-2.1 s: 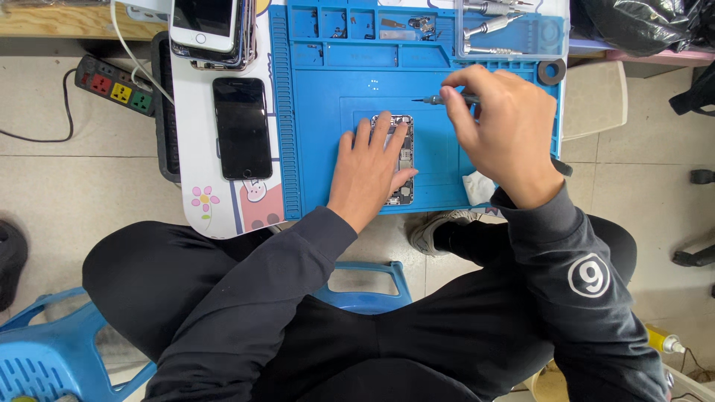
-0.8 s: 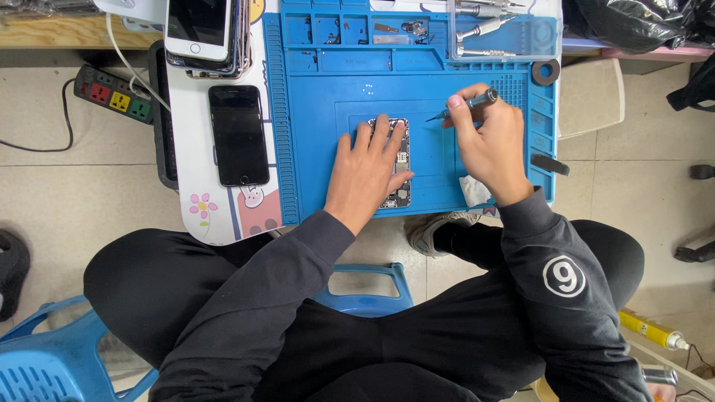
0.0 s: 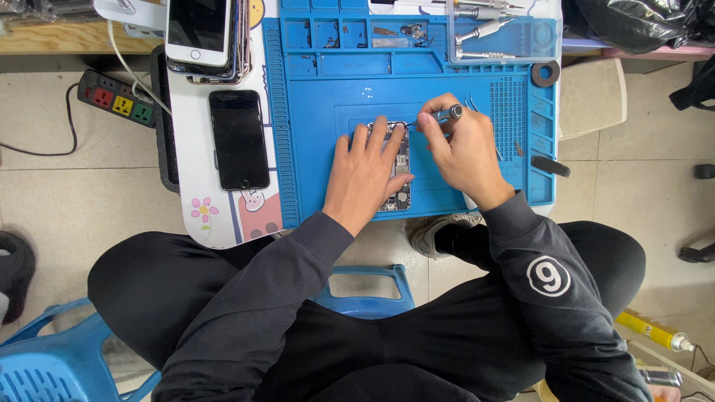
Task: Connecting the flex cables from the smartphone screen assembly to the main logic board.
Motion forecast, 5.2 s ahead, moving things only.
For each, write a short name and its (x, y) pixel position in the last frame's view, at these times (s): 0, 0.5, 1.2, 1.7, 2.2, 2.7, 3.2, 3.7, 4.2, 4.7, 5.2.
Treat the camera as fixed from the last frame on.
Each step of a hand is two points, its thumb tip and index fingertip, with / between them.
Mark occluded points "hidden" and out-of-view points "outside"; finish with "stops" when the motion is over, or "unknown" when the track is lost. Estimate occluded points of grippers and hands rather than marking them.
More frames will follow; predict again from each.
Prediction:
light blue metal precision screwdriver: (438, 117) (435, 112) (427, 105) (423, 108) (422, 105) (414, 113) (407, 114) (415, 113) (418, 111) (419, 113) (412, 120)
right hand: (424, 114)/(422, 118) (422, 112)/(417, 114) (416, 99)/(414, 105) (410, 107)/(412, 111) (404, 110)/(424, 76) (409, 109)/(404, 105) (402, 111)/(404, 109) (418, 112)/(414, 105) (410, 109)/(410, 102) (423, 116)/(408, 110) (410, 125)/(407, 116)

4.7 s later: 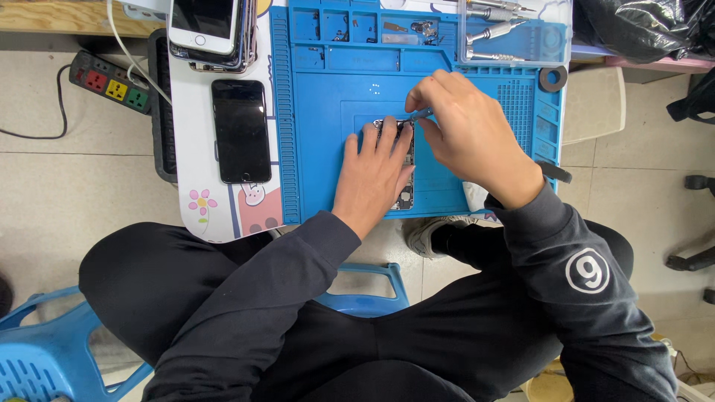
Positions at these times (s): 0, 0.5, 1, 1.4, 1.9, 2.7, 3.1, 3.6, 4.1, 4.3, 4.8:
light blue metal precision screwdriver: (428, 113) (420, 120) (427, 116) (432, 113) (439, 109) (479, 92) (487, 76) (484, 78) (471, 107) (473, 108) (496, 111)
left hand: (412, 165)/(405, 124) (415, 166)/(406, 130) (411, 167)/(401, 131) (412, 166)/(404, 129) (413, 167)/(400, 125) (412, 168)/(408, 123) (412, 166)/(407, 123) (410, 156)/(401, 122) (419, 123)/(418, 111) (416, 123)/(418, 113) (423, 135)/(428, 130)
right hand: (432, 116)/(417, 110) (418, 125)/(416, 116) (418, 130)/(428, 125) (424, 115)/(426, 118) (431, 110)/(425, 99) (461, 90)/(471, 95) (474, 68)/(469, 74) (473, 68)/(470, 72) (467, 97)/(455, 105) (467, 100)/(455, 105) (472, 104)/(479, 107)

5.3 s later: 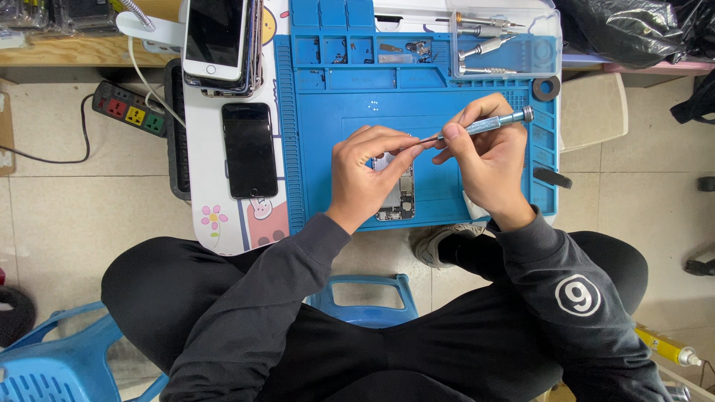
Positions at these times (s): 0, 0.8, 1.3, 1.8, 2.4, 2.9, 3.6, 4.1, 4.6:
light blue metal precision screwdriver: (481, 126) (476, 128) (466, 115) (440, 127) (439, 123) (436, 125) (432, 122) (430, 120) (423, 129)
left hand: (419, 147)/(421, 142) (417, 149)/(421, 143) (399, 163)/(399, 144) (400, 164)/(403, 145) (398, 164)/(403, 142) (392, 168)/(406, 140) (395, 168)/(404, 142) (401, 169)/(404, 144) (401, 170)/(401, 142)
right hand: (448, 124)/(460, 127) (442, 127)/(454, 130) (448, 109)/(449, 116) (426, 123)/(427, 129) (424, 122)/(428, 126) (422, 125)/(426, 127) (414, 122)/(418, 124) (426, 109)/(421, 107) (430, 115)/(427, 111)

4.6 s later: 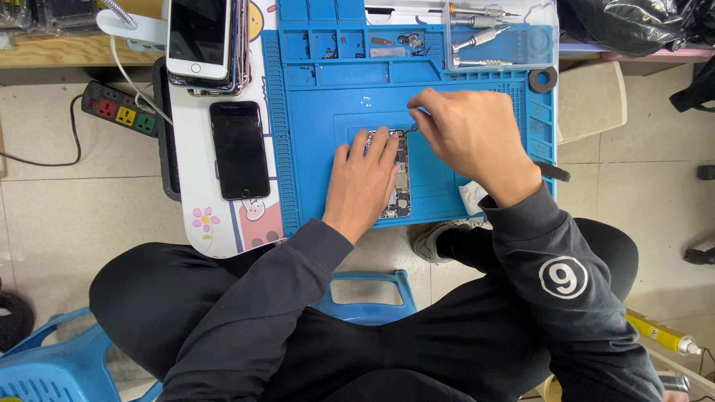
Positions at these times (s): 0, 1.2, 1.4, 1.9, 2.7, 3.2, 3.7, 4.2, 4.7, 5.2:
right hand: (423, 111)/(420, 107) (407, 121)/(402, 111) (414, 108)/(414, 110) (424, 112)/(429, 119) (420, 113)/(419, 111) (422, 120)/(420, 115) (422, 118)/(421, 114) (425, 118)/(422, 115) (423, 117)/(424, 112) (431, 115)/(428, 104)

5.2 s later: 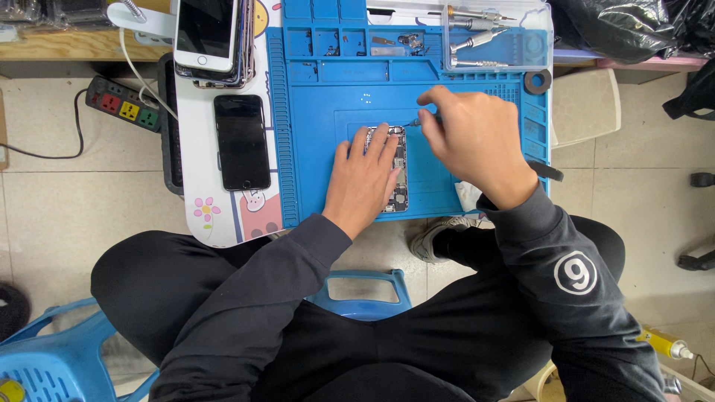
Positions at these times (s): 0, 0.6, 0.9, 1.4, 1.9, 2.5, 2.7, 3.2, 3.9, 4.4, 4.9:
light blue metal precision screwdriver: (420, 119) (526, 94) (576, 86) (539, 114) (533, 118) stops
silver-grey precision screwdriver: (478, 39) (478, 39) (478, 39) (478, 39) (478, 39) (480, 35) (501, 47) (455, 125) (452, 137) (438, 142) (438, 142)
opened smartphone body with exposed logic board: (387, 169) (387, 168) (386, 167) (387, 168) (387, 163) (378, 162) (378, 161) stops
left hand: (398, 170)/(394, 139) (400, 166)/(397, 128) (401, 165)/(393, 134) (405, 164)/(384, 123) (404, 178)/(410, 143) (376, 186)/(401, 167) (376, 185)/(393, 160) (384, 185)/(402, 164) (390, 183)/(409, 161) stops
right hand: (428, 111)/(426, 101) (513, 92)/(515, 84) (574, 85)/(585, 119) (535, 128)/(545, 122) (494, 51)/(488, 45) (478, 41)/(481, 29) (483, 49)/(493, 47) (454, 125)/(456, 120) (434, 146)/(453, 123) (428, 152)/(439, 132) (428, 148)/(436, 129)

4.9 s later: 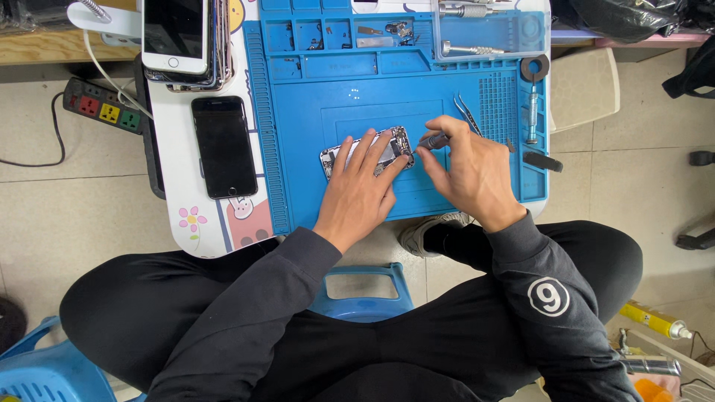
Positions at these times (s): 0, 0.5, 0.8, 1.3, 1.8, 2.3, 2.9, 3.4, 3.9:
silver-grey precision screwdriver: (432, 142) (432, 141) (433, 141) (432, 141) (430, 149) (423, 149) (422, 157) (426, 150) (427, 147)
right hand: (423, 146)/(430, 126) (421, 147)/(430, 125) (422, 148)/(431, 125) (422, 148)/(432, 126) (417, 148)/(433, 151) (423, 149)/(421, 144) (420, 150)/(420, 150) (418, 143)/(420, 144) (420, 140)/(420, 136)

